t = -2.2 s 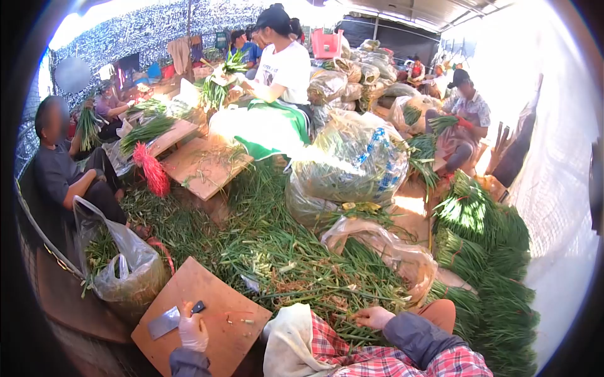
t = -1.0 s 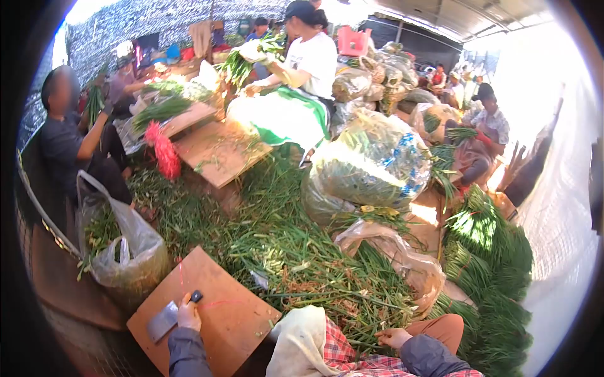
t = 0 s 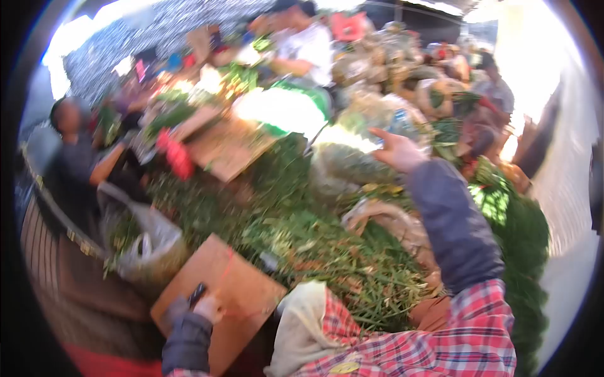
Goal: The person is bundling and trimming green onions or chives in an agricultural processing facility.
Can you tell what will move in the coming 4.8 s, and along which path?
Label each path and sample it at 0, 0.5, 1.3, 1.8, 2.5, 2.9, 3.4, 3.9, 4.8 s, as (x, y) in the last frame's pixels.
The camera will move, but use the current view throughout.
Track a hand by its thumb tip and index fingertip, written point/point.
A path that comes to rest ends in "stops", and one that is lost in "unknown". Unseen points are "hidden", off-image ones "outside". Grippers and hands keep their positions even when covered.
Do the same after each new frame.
bunch of green chives: hidden hidden hidden (404, 210) (404, 210) (404, 210) (406, 225) (380, 227) (410, 216)
red tying string: (224, 275) (225, 295) stops
translucent pinkish plastic bag: (396, 226) (396, 226) (418, 235) (410, 231) (407, 232) (406, 218) (413, 208) (427, 247) (427, 247)
left hand: (224, 311)/(221, 307) (226, 310)/(221, 310) (265, 288)/(265, 275) (401, 261)/(400, 248) (386, 291)/(380, 287) (384, 291)/(377, 288) (390, 227)/(387, 229) (366, 237)/(365, 234) (394, 246)/(383, 220)
right hand: (375, 154)/(374, 134) (397, 286)/(395, 277) (439, 264)/(436, 263) (408, 266)/(418, 248) (405, 269)/(403, 256) (429, 231)/(434, 223) (413, 254)/(410, 231) (403, 269)/(394, 243) (385, 256)/(386, 229)

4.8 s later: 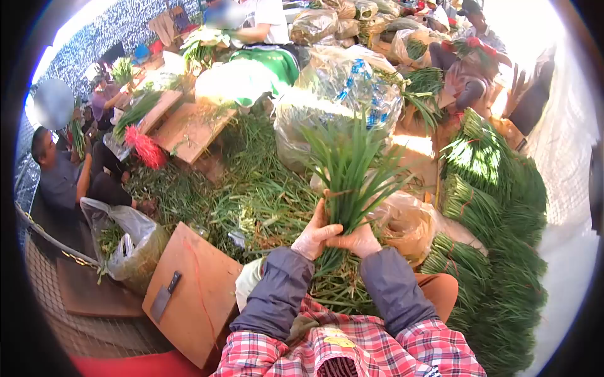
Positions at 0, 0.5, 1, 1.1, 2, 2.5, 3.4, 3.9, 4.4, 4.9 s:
bunch of green chives: (347, 193) (393, 213) (304, 286) (289, 264) (306, 261) (310, 271) (301, 270) (285, 285) (242, 276) (212, 269)
left hand: (340, 227)/(331, 192) (299, 285)/(312, 264) (292, 232)/(320, 222) (275, 227)/(297, 214) (288, 238)/(297, 227) (286, 284)/(305, 268) (301, 297)/(302, 274) (288, 306)/(288, 273) (236, 315)/(242, 295) (217, 307)/(224, 291)
right hand: (332, 237)/(337, 203) (398, 187)/(406, 175) (335, 290)/(329, 272) (362, 267)/(357, 253) (307, 272)/(305, 227) (317, 244)/(312, 232) (304, 258)/(331, 212) (350, 220)/(349, 222) (422, 180)/(419, 181) (345, 267)/(344, 246)

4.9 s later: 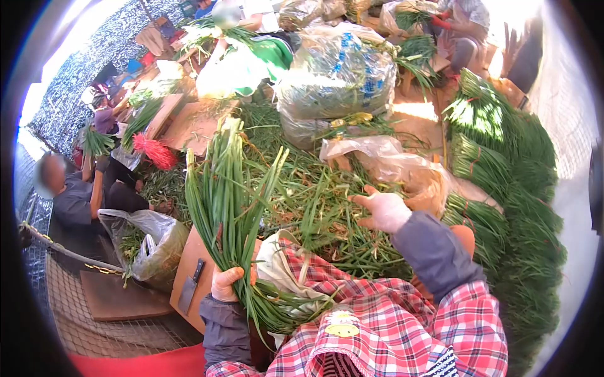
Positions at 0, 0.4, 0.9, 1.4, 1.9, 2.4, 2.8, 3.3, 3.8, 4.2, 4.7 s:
bunch of green chives: (231, 226) (298, 221) (319, 213) (313, 239) (279, 253) (292, 258) (298, 266) (280, 264) (286, 261) (284, 266) (268, 260)
left hand: (239, 269)/(246, 255) (299, 285)/(298, 237) (328, 278)/(288, 227) (306, 292)/(299, 260) (266, 300)/(258, 278) (268, 297)/(263, 276) (273, 310)/(271, 287) (269, 318)/(274, 305) (276, 308)/(272, 284) (275, 308)/(273, 279) (276, 295)/(273, 276)
right hand: (360, 220)/(356, 201) (329, 236)/(288, 225) (313, 218)/(303, 210) (374, 163)/(360, 166) (372, 193)/(375, 183) (330, 218)/(326, 216) (340, 235)/(317, 205) (384, 210)/(379, 204) (329, 220)/(323, 209) (333, 221)/(334, 215) (308, 238)/(295, 224)

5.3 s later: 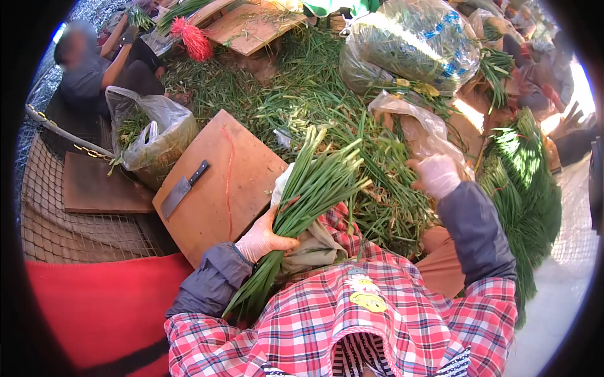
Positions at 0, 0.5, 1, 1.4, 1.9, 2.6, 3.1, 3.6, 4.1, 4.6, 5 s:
bunch of green chives: (300, 207) (304, 208) (289, 168) (350, 178) (342, 178) (323, 186) (296, 192) (301, 198) (305, 198) (301, 204) (308, 199)
left hand: (299, 245)/(298, 202) (299, 246)/(298, 210) (281, 226)/(288, 214) (343, 249)/(320, 181) (328, 241)/(336, 226) (304, 249)/(312, 247) (281, 248)/(294, 249) (287, 257)/(295, 240) (289, 248)/(293, 222) (289, 249)/(293, 225) (293, 253)/(296, 222)
right hand: (413, 179)/(413, 168) (319, 178)/(310, 175) (399, 201)/(406, 177) (360, 168)/(349, 153) (397, 132)/(386, 131) (370, 160)/(361, 154) (418, 149)/(417, 147) (383, 150)/(382, 142) (361, 156)/(363, 131) (359, 165)/(359, 155) (394, 151)/(399, 146)

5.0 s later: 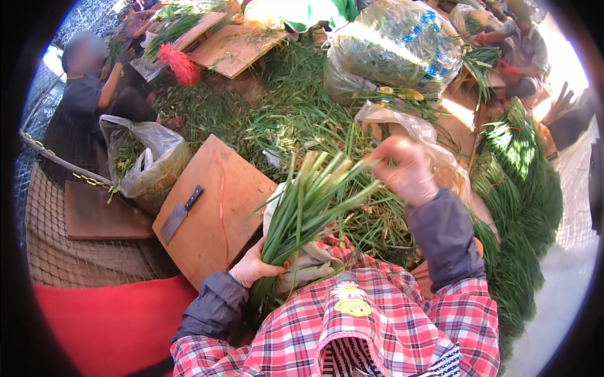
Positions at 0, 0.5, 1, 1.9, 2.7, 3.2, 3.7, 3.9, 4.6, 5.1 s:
bunch of green chives: (294, 219) (275, 214) (302, 212) (339, 182) (383, 149) (408, 180) (362, 222) (360, 226) (364, 227) (372, 233)
left hand: (284, 271)/(285, 241) (273, 266)/(280, 248) (289, 273)/(296, 249) (321, 231)/(310, 191) (350, 200)/(345, 148) (326, 161)/(342, 140) (338, 172)/(340, 153) (335, 178)/(339, 153) (339, 175)/(340, 154) (344, 177)/(343, 161)
right hand: (371, 167)/(374, 161) (404, 228)/(406, 215) (349, 157)/(343, 153) (361, 169)/(367, 152) (386, 159)/(364, 135) (415, 192)/(382, 179) (365, 194)/(357, 184) (362, 195)/(355, 195) (362, 183)/(357, 175) (359, 192)/(355, 182)

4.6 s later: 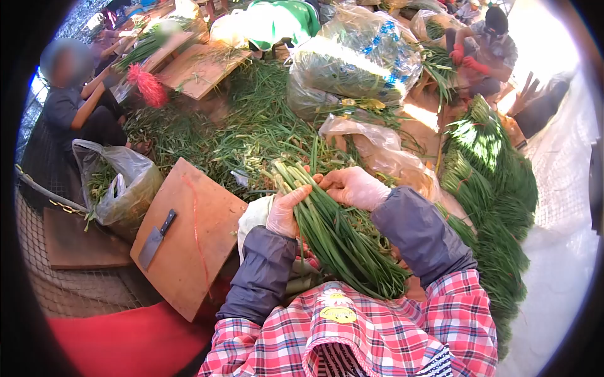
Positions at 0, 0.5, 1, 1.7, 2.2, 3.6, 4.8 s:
left hand: (305, 188)/(305, 168) (311, 190)/(309, 174) (316, 189)/(321, 175) (315, 190)/(327, 172) (316, 183)/(318, 167) (297, 183)/(323, 161) (324, 197)/(330, 181)
right hand: (328, 194)/(323, 187) (327, 203)/(322, 193) (324, 186)/(326, 182) (289, 175)/(279, 155) (329, 212)/(332, 205) (345, 233)/(321, 222) (321, 190)/(319, 184)

